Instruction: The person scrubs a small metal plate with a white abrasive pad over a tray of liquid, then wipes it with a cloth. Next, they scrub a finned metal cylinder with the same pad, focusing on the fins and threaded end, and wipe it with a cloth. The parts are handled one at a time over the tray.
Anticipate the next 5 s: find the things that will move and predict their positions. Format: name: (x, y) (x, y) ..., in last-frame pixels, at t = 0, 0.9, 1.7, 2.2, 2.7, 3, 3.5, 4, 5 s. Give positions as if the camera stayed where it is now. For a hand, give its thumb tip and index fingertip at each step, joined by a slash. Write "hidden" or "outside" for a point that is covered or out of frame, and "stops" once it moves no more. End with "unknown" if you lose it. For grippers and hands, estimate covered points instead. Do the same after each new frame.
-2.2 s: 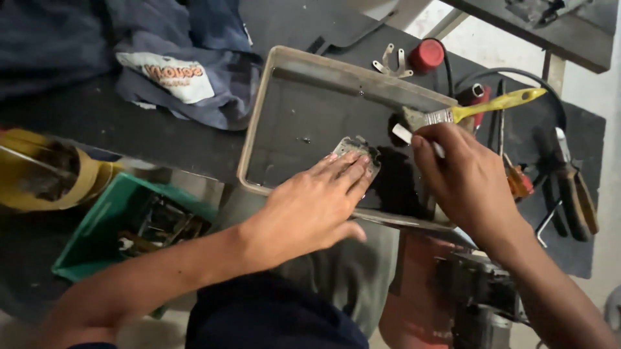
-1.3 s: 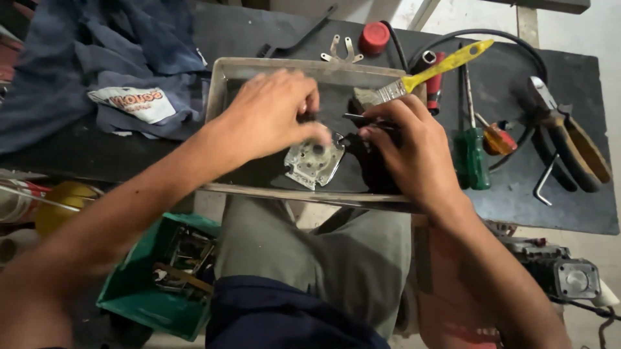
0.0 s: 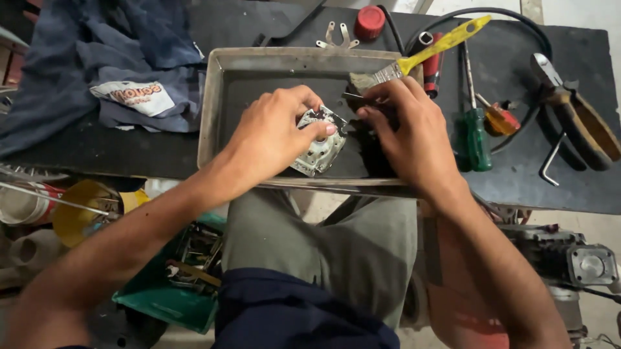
small metal valve plate with holes: (318, 142) (315, 143) (314, 141) (315, 140) (311, 139) (309, 137) (312, 131) (265, 95) (261, 109)
left hand: (333, 131)/(318, 112) (310, 119)/(320, 111) (306, 153)/(317, 110) (299, 115)/(318, 107) (312, 146)/(305, 108) (305, 114)/(307, 116) (310, 126)/(317, 104) (248, 101)/(249, 104) (279, 142)/(256, 87)
right hand: (362, 109)/(366, 98) (365, 108)/(363, 101) (362, 107)/(361, 101) (364, 107)/(362, 102) (352, 116)/(371, 103) (360, 106)/(372, 107) stops

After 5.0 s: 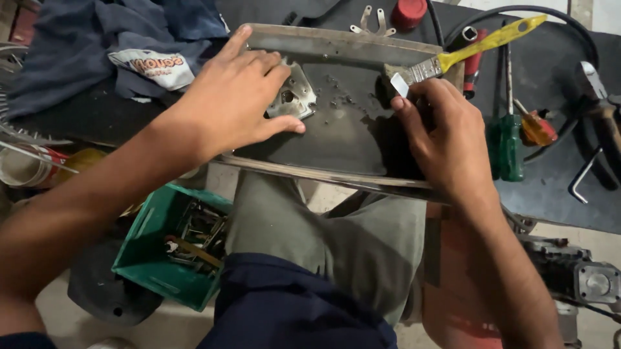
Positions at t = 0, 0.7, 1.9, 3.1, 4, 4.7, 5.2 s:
small metal valve plate with holes: (288, 93) (277, 69) (280, 96) (286, 84) (276, 90) stops
flat silvery-white scraper strip: (405, 90) (406, 91) (401, 92) (399, 94) (394, 134) (380, 144) (380, 144)
dark blue cloth with logo patch: (121, 48) (121, 48) (121, 48) (121, 48) (121, 48) (121, 48) (99, 19)
left hand: (304, 130)/(285, 69) (274, 78)/(291, 68) (282, 132)/(286, 81) (270, 99)/(287, 66) (257, 73)/(273, 55) outside outside
right hand: (398, 99)/(411, 104) (400, 99)/(413, 103) (394, 101)/(405, 100) (389, 108)/(403, 102) (386, 145)/(389, 121) (290, 78)/(292, 54) outside

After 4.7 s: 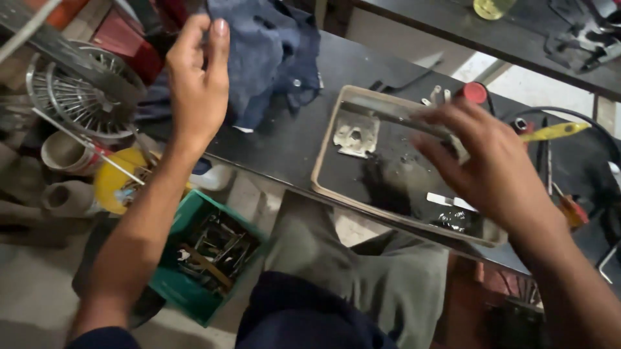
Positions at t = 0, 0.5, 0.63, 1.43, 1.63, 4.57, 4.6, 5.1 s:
dark blue cloth with logo patch: (250, 63) (235, 60) (241, 44) (204, 53) (219, 46) (241, 65) stops
finned metal cylinder head with threaded elbow: hidden hidden hidden hidden hidden (425, 85) (424, 83) (436, 99)
left hand: (219, 27)/(210, 58) outside (144, 3)/outside (252, 54)/(259, 50) (288, 50)/(290, 48) (434, 139)/(436, 36) (437, 140)/(433, 36) (425, 145)/(449, 57)
right hand: (414, 142)/(413, 124) outside outside outside outside/(282, 9) unknown

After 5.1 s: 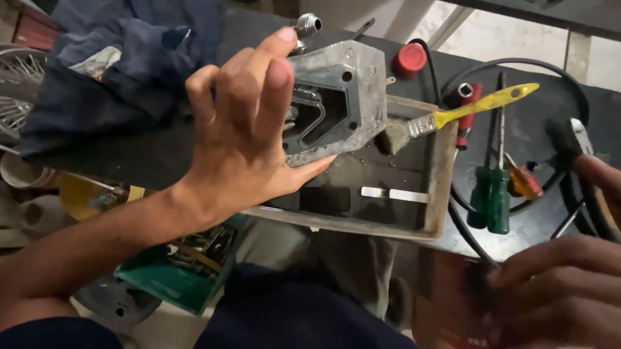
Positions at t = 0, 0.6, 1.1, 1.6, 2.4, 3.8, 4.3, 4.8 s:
flat silvery-white scraper strip: (395, 194) (395, 194) (395, 194) (395, 194) (414, 175) (337, 173) stops
finned metal cylinder head with threaded elbow: (320, 102) (335, 127) (319, 142) (325, 141) (310, 143) (319, 150) stops
left hand: (342, 144)/(278, 72) (355, 161)/(288, 111) (333, 191)/(278, 103) (345, 187)/(296, 78) (323, 196)/(266, 106) (325, 191)/(292, 128) (324, 197)/(291, 130) (328, 194)/(292, 138)
right hand: (509, 324)/(578, 162) outside (468, 208)/(448, 229) (405, 216)/(394, 184) (417, 182)/(413, 152) (337, 164)/(329, 143) stops

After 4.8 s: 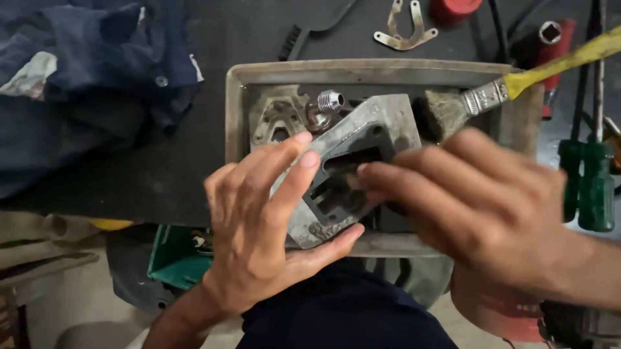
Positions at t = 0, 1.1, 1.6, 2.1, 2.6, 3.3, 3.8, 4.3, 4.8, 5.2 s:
flat silvery-white scraper strip: (369, 181) (421, 175) (413, 186) (407, 188) (393, 192) (383, 180) (409, 206) (448, 247) (404, 248) (399, 247)
finned metal cylinder head with threaded elbow: (347, 171) (348, 175) (350, 178) (350, 181) (347, 179) (349, 182) (347, 182) (336, 183) stops
left hand: (365, 219)/(308, 163) (367, 234)/(278, 155) (353, 236)/(293, 162) (355, 243)/(293, 171) (351, 243)/(287, 162) (348, 242)/(286, 139) (352, 247)/(281, 153) (367, 275)/(286, 167) (366, 281)/(305, 186) (366, 281)/(308, 192)
right hand: (375, 192)/(361, 163) (422, 198)/(435, 165) (425, 219)/(446, 199) (390, 229)/(415, 188) (389, 232)/(396, 193) (398, 220)/(387, 188) (462, 264)/(426, 223) (443, 237)/(444, 236) (417, 251)/(417, 236) (408, 251)/(411, 252)

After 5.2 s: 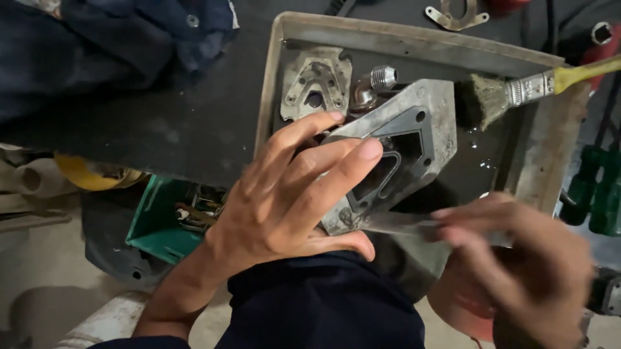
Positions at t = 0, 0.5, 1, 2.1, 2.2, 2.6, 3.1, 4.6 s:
flat silvery-white scraper strip: (432, 228) (486, 202) (470, 217) (464, 240) (449, 231) hidden hidden hidden
finned metal cylinder head with threaded elbow: (383, 155) (389, 148) (424, 142) (440, 149) (441, 150) (457, 157) stops
left hand: (392, 258)/(364, 152) (400, 247)/(376, 183) (399, 222)/(424, 194) (432, 209)/(460, 193) (431, 203)/(459, 188) (444, 203)/(470, 195) (461, 196)/(480, 184) (427, 194)/(465, 167)
right hand: (443, 231)/(445, 233) (508, 200)/(515, 196) (470, 226)/(486, 207) (442, 236)/(461, 227) (442, 234)/(451, 223) (432, 233)/(445, 230) (437, 237)/(448, 224) (434, 245)/(451, 233)

